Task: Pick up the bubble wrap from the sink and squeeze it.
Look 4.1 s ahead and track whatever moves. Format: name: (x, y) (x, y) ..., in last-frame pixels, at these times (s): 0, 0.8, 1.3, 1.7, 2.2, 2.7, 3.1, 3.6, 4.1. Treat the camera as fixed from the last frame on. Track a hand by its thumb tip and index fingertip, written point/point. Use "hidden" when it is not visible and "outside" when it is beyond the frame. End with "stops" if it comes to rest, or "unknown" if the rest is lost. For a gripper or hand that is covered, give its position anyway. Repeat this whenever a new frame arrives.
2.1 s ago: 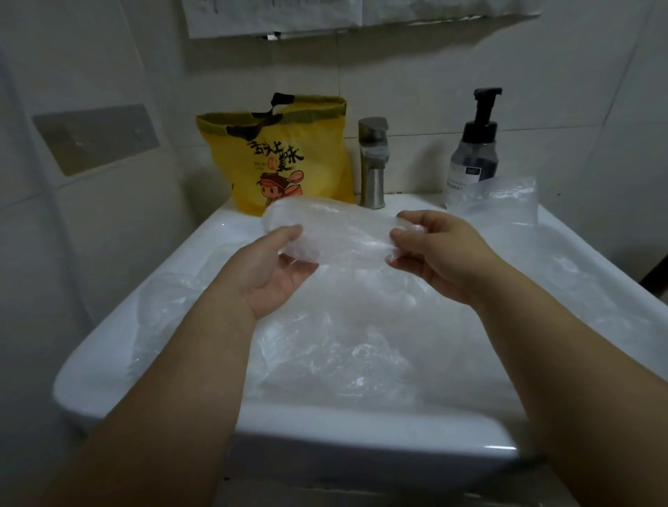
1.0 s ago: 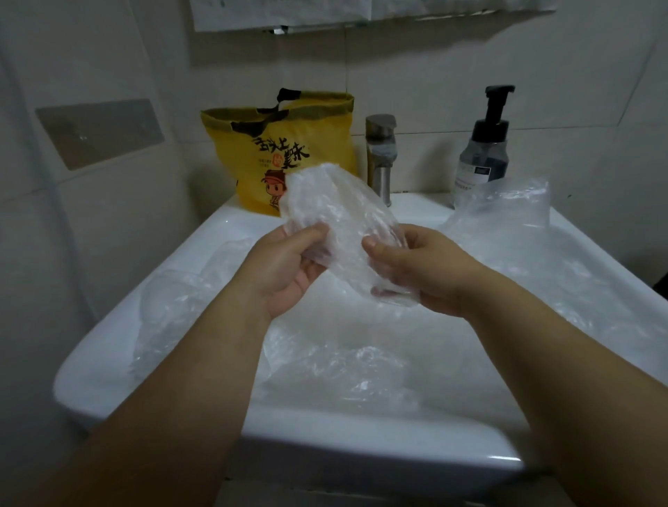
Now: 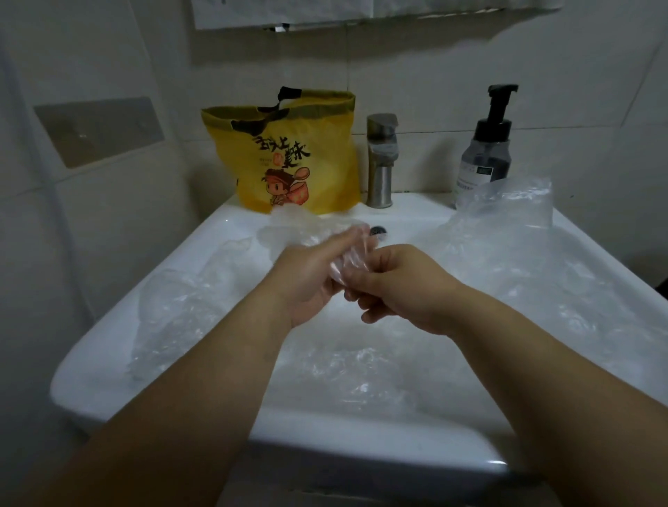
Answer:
clear bubble wrap piece: (324, 238) (328, 249) (353, 247) (358, 254) (368, 273) (369, 237) (356, 232) (373, 239) (369, 263)
left hand: (366, 227)/(374, 241) (307, 233)/(316, 226) (345, 265)/(367, 238) (357, 277)/(376, 243) (366, 244)/(367, 247) (342, 231)/(349, 221) (332, 228)/(334, 212) (337, 235)/(351, 226) (350, 249)/(354, 253)
right hand: (339, 267)/(338, 282) (345, 278)/(332, 207) (349, 231)/(353, 245) (347, 244)/(381, 225) (344, 270)/(374, 208) (379, 219)/(370, 214) (376, 243)/(366, 230) (387, 236)/(382, 231) (372, 221)/(359, 245)

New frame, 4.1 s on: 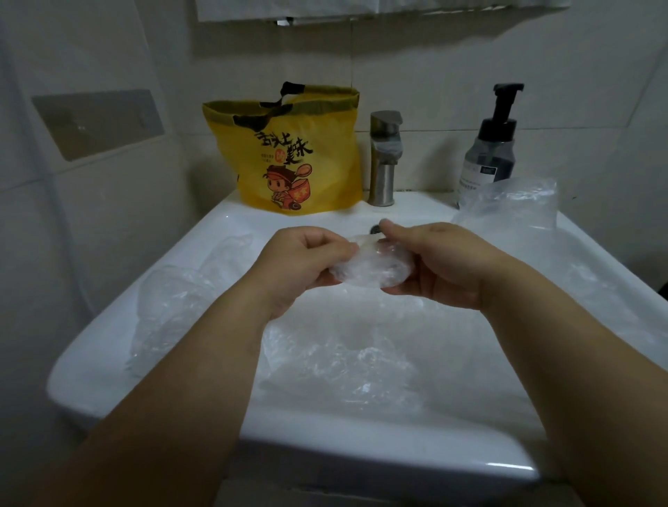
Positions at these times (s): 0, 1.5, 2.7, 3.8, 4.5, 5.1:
clear bubble wrap piece: (372, 261) (362, 237) (340, 238) (370, 240) (366, 240) (322, 235)
left hand: (353, 247)/(357, 252) (350, 233)/(355, 229) (343, 207)/(374, 223) (347, 243)/(360, 232) (347, 245)/(348, 234) (374, 224)/(394, 243)
right hand: (375, 219)/(362, 243) (372, 235)/(371, 238) (352, 253)/(348, 273) (393, 238)/(377, 227) (386, 239)/(379, 228) (346, 254)/(331, 259)

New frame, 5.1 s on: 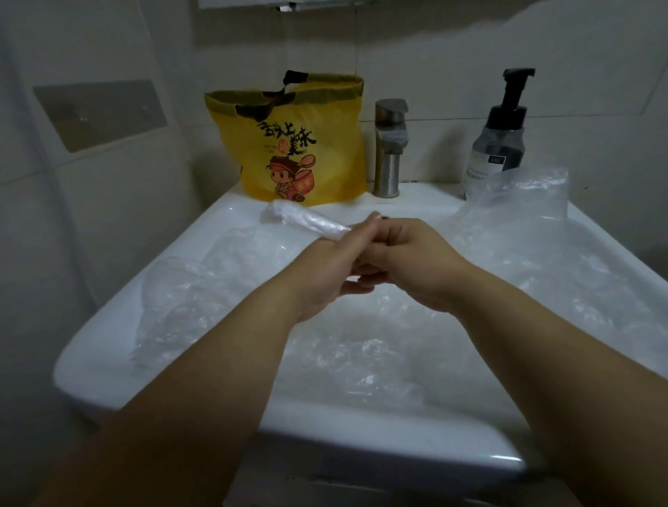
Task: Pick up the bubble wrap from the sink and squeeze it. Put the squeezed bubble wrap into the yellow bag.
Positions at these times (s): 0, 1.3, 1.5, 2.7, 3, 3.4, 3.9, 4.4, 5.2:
clear bubble wrap piece: (326, 226) (351, 235) (354, 235) hidden hidden hidden hidden hidden hidden
crumpled clear bubble wrap piece: (179, 307) (179, 307) (179, 307) (179, 307) (179, 307) (179, 307) (283, 199) (372, 195) (354, 197)
left hand: (379, 214)/(399, 234) (327, 196)/(328, 236) (330, 210)/(336, 222) (230, 64)/(243, 70) (253, 131)/(260, 136) (233, 320)/(215, 265) (292, 200)/(303, 188) (368, 223)/(354, 200) (342, 193)/(342, 210)
right hand: (350, 245)/(334, 250) (370, 241)/(366, 253) (377, 239)/(371, 248) (320, 43)/(352, 13) (318, 68)/(322, 64) (238, 314)/(245, 274) (352, 180)/(336, 191) (377, 190)/(390, 192) (346, 203)/(353, 199)

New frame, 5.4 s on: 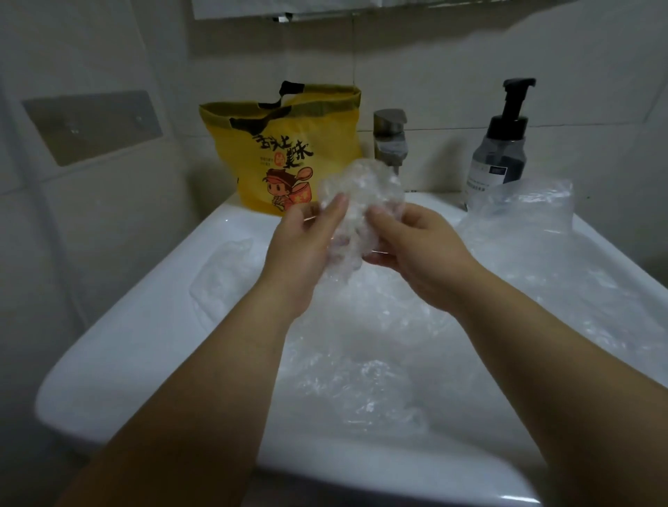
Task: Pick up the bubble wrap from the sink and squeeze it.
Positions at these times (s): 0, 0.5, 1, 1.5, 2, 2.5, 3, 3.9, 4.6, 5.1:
crumpled clear bubble wrap piece: (359, 214) (363, 222) (379, 238) (380, 262) (329, 271) (338, 259) (366, 227) (367, 231) (369, 211) (377, 251)
left hand: (353, 190)/(340, 202) (378, 218)/(369, 217) (348, 219)/(343, 210) (374, 232)/(376, 248) (285, 199)/(295, 222) (276, 191)/(309, 197) (299, 204)/(301, 187) (305, 219)/(304, 223) (283, 213)/(289, 203) (343, 218)/(300, 178)
right hand: (366, 209)/(352, 214) (383, 199)/(360, 201) (428, 186)/(416, 195) (406, 191)/(389, 205) (383, 199)/(361, 249) (374, 219)/(353, 212) (423, 186)/(420, 170) (417, 214)/(414, 215) (439, 165)/(424, 175) (400, 191)/(400, 208)

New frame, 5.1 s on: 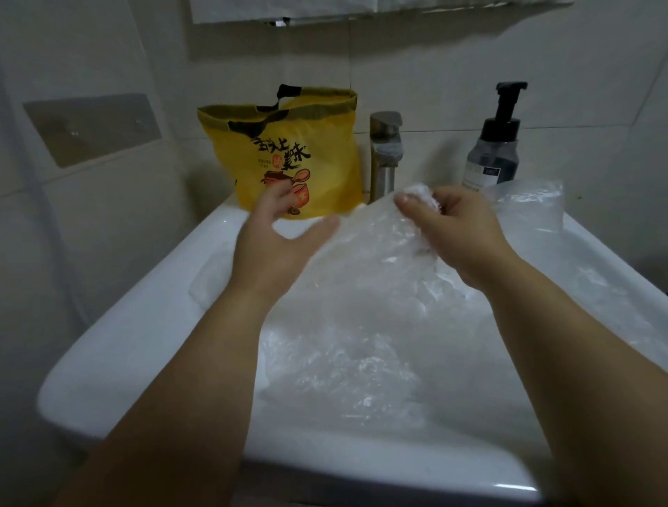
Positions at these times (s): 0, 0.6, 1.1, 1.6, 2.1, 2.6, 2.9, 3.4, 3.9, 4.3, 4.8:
crumpled clear bubble wrap piece: (374, 249) (362, 213) (365, 212) (376, 235) (369, 258) (339, 270) (318, 257) (348, 243) (359, 243) (344, 250) (363, 231)
left hand: (341, 218)/(298, 179) (362, 255)/(354, 243) (370, 257)/(375, 253) (377, 288)/(377, 290) (372, 259)/(376, 254) (331, 243)/(341, 243) (309, 248)/(312, 247) (331, 266)/(351, 237) (344, 265)/(368, 227) (334, 225)/(339, 212) (344, 239)/(355, 227)
right hand: (396, 191)/(396, 208) (343, 226)/(344, 235) (346, 220)/(319, 256) (365, 209)/(339, 227) (374, 197)/(342, 217) (352, 228)/(372, 173) (329, 284)/(301, 236) (343, 236)/(345, 246) (350, 248)/(357, 231) (331, 248)/(358, 220) (374, 221)/(357, 204)

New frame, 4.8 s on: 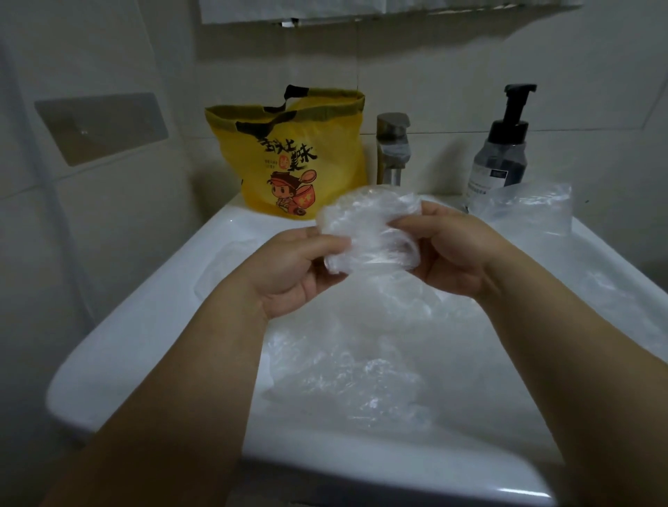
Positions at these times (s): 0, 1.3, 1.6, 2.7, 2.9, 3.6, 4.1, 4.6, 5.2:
crumpled clear bubble wrap piece: (371, 232) (361, 236) (360, 241) (330, 228) (334, 233) (343, 228) (341, 228) (326, 229) (330, 240)
left hand: (352, 240)/(362, 229) (352, 252)/(350, 223) (345, 239)/(346, 232) (320, 196)/(346, 206) (332, 212)/(352, 218) (350, 225)/(349, 216) (346, 224)/(349, 217) (339, 216)/(338, 219) (347, 230)/(352, 234)
right hand: (381, 223)/(364, 206) (375, 257)/(369, 223) (376, 237)/(376, 245) (351, 243)/(344, 259) (357, 245)/(348, 246) (364, 222)/(352, 223) (363, 225)/(355, 232) (364, 242)/(360, 233) (340, 254)/(333, 231)

